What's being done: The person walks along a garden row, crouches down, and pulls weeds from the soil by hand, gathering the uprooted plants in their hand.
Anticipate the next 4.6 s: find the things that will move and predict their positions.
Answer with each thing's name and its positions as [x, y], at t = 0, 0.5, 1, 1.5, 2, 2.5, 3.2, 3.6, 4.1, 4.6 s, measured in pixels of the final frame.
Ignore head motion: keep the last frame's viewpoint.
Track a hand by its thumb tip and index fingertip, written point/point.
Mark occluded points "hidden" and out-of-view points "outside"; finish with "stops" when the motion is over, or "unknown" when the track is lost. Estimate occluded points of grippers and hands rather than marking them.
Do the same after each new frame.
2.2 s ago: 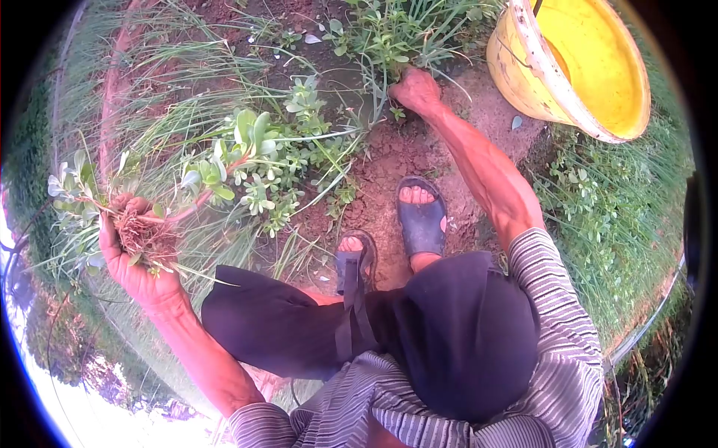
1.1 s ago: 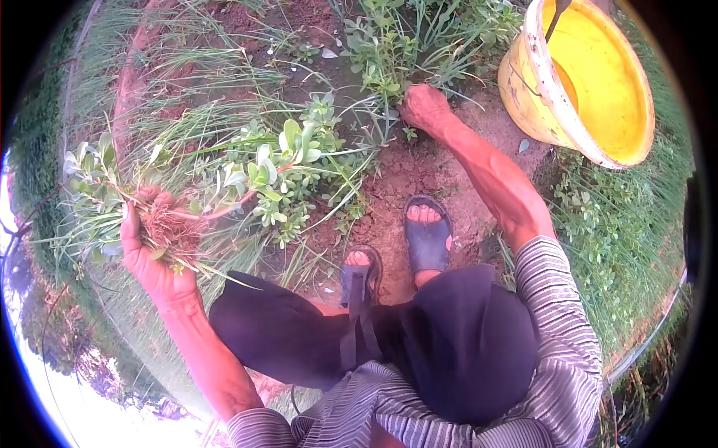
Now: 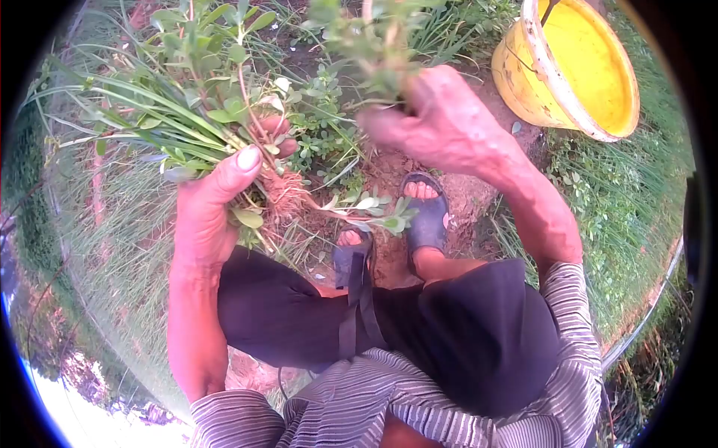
bunch of uprooted weeds: [224, 140] [151, 188] [121, 229] [128, 235] [125, 235] [119, 245] [156, 269] [131, 285] [127, 288] [113, 302]
small weed sprig: [347, 188] [347, 188] [347, 188] [347, 188] [347, 188] [347, 188] [347, 188] [347, 188] [347, 188] [324, 186]
left hand: [248, 149]/[256, 116] [140, 191]/[156, 173] [90, 231]/[101, 211] [86, 232]/[98, 212] [82, 238]/[93, 214] [80, 249]/[89, 224] [94, 260]/[90, 241] [86, 311]/[81, 297] [90, 315]/[87, 308] [79, 320]/[79, 299]
right hand: [379, 114]/[379, 102] [436, 111]/[434, 108] [425, 88]/[428, 87] [424, 88]/[427, 87] [411, 118]/[405, 105] [393, 147]/[380, 137] [392, 169]/[388, 157] [414, 192]/[403, 183] [355, 186]/[337, 174] [349, 189]/[340, 176]

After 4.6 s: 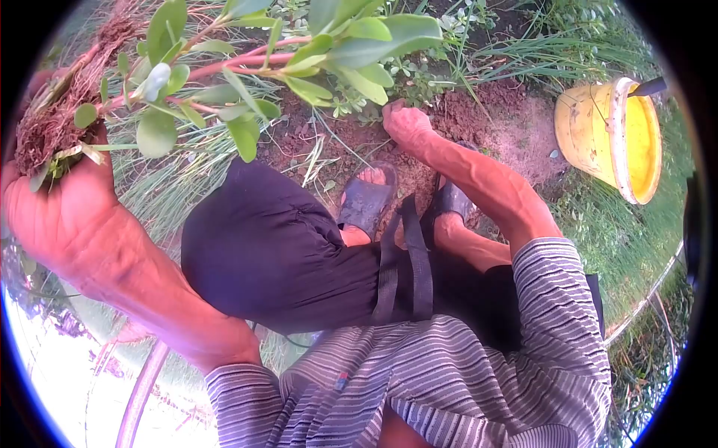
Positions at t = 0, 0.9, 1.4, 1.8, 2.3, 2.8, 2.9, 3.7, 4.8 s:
bunch of uprooted weeds: [73, 106] [81, 83] [85, 90] [99, 65] [129, 22] [72, 88] [67, 104] [58, 101] [50, 85]
leafy weed: [406, 30] [406, 30] [406, 30] [406, 30] [406, 30] [406, 30] [340, 22] [369, 15] [347, 31]

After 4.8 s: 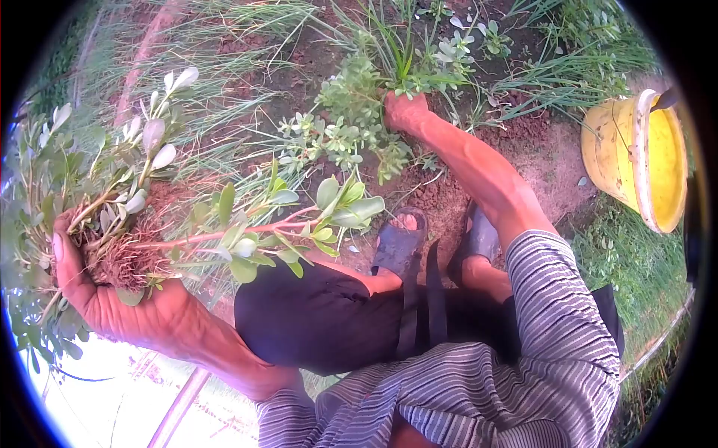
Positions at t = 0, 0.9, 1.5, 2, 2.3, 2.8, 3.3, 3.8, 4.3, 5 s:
bunch of uprooted weeds: [101, 218] [109, 181] [127, 170] [139, 150] [134, 154] [186, 128] [164, 175] [158, 208] hidden hidden
leafy weed: [357, 101] [370, 62] [382, 58] [383, 55] [399, 59] [325, 45] [183, 135] hidden hidden hidden
long-bladed grass tuft: [402, 62] [402, 62] [402, 62] [402, 62] [402, 62] [402, 62] [402, 62] [396, 72] [377, 64] [395, 29]
left hand: [62, 258]/[61, 221] [73, 208]/[77, 172] [74, 215]/[72, 169] [78, 186]/[78, 149] [82, 190]/[78, 159] [206, 117]/[203, 102] [186, 218]/[199, 181] [149, 267]/[149, 239] unknown
right hand: [389, 110]/[388, 98] [362, 113]/[367, 91] [375, 111]/[374, 97] [376, 115]/[382, 101] [380, 118]/[388, 107] [326, 65]/[339, 58] [252, 227]/[230, 215] [412, 83]/[404, 75] [394, 83]/[390, 74] [391, 64]/[394, 55]

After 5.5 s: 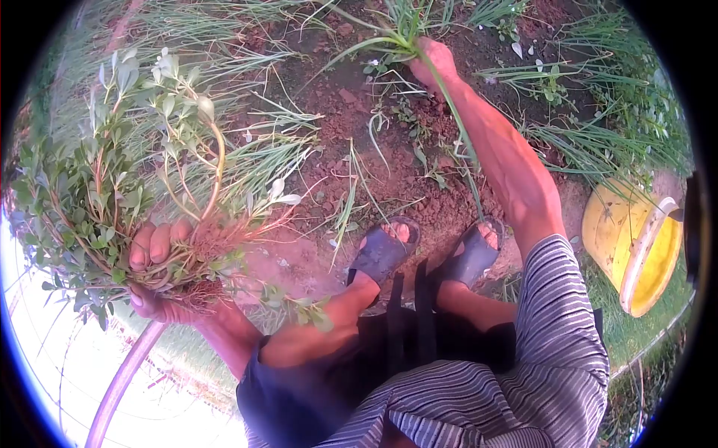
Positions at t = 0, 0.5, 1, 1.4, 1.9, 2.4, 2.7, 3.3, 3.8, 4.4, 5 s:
bunch of uprooted weeds: hidden [129, 224] [127, 216] [130, 220] [132, 226] [137, 225] [140, 224] [139, 215] [144, 209] [143, 219] [147, 223]
long-bladed grass tuft: [404, 39] [378, 37] [376, 91] [367, 87] [363, 80] [374, 97] [383, 82] [392, 91] [405, 118] [424, 96] [425, 127]
right hand: [406, 55]/[409, 47] [368, 58]/[374, 55] [404, 93]/[408, 87] [386, 97]/[381, 86] [392, 85]/[388, 81] [404, 102]/[401, 96] [413, 103]/[414, 97] [420, 110]/[421, 108] [438, 133]/[436, 127] [442, 121]/[441, 113] [453, 146]/[451, 141]

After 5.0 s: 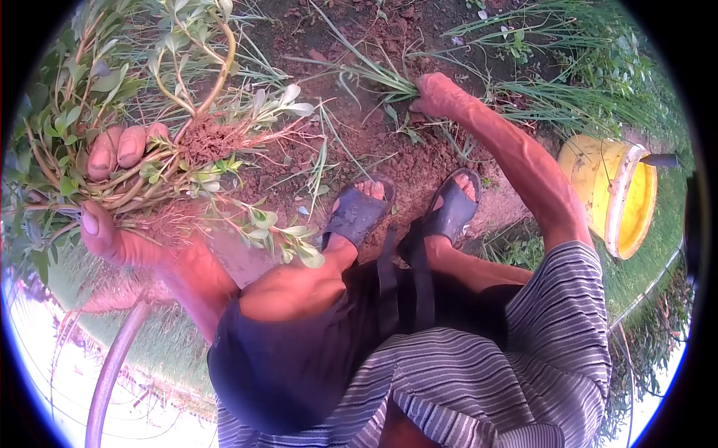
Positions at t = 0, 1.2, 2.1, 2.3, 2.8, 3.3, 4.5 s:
bunch of uprooted weeds: [107, 134] [114, 139] [147, 96] [148, 95] [148, 96] [156, 79] [169, 49]
long-bladed grass tuft: [395, 84] [419, 88] [454, 80] [453, 81] [445, 85] [476, 55] [472, 53]
left hand: [84, 227]/[91, 178] [88, 225]/[94, 171] [99, 190]/[110, 140] [102, 187]/[114, 137] [107, 188]/[118, 137] [109, 174]/[127, 122] [130, 169]/[147, 116]
right hand: [425, 99]/[422, 95] [445, 107]/[451, 102] [465, 102]/[472, 104] [468, 105]/[476, 106] [469, 103]/[476, 105] [481, 80]/[481, 78] [506, 64]/[505, 61]

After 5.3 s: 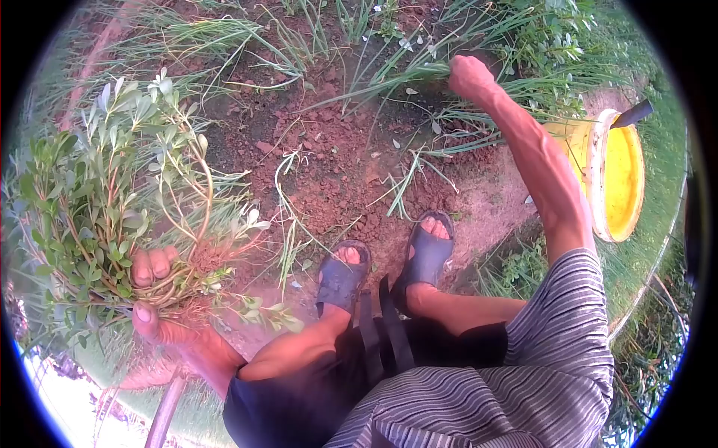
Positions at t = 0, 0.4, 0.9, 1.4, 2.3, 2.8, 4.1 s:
bunch of uprooted weeds: [129, 224] [119, 205] [89, 194] [77, 203] [132, 200] hidden hidden
long-bladed grass tuft: [421, 74] [240, 93] hidden hidden hidden hidden hidden
yellow plastic bucket: [598, 171] [598, 171] [598, 171] [598, 171] [598, 171] [598, 171] [622, 163]
left hand: [142, 317]/[142, 274] [156, 282]/[170, 232] [208, 242]/[219, 240] [160, 380]/[156, 264] [232, 298]/[231, 268] [237, 315]/[233, 284] [214, 220]/[195, 173]
right hand: [456, 76]/[458, 75] [233, 156]/[266, 125] [123, 342]/[118, 239] [165, 300]/[165, 263] [134, 39]/[135, 50] unknown

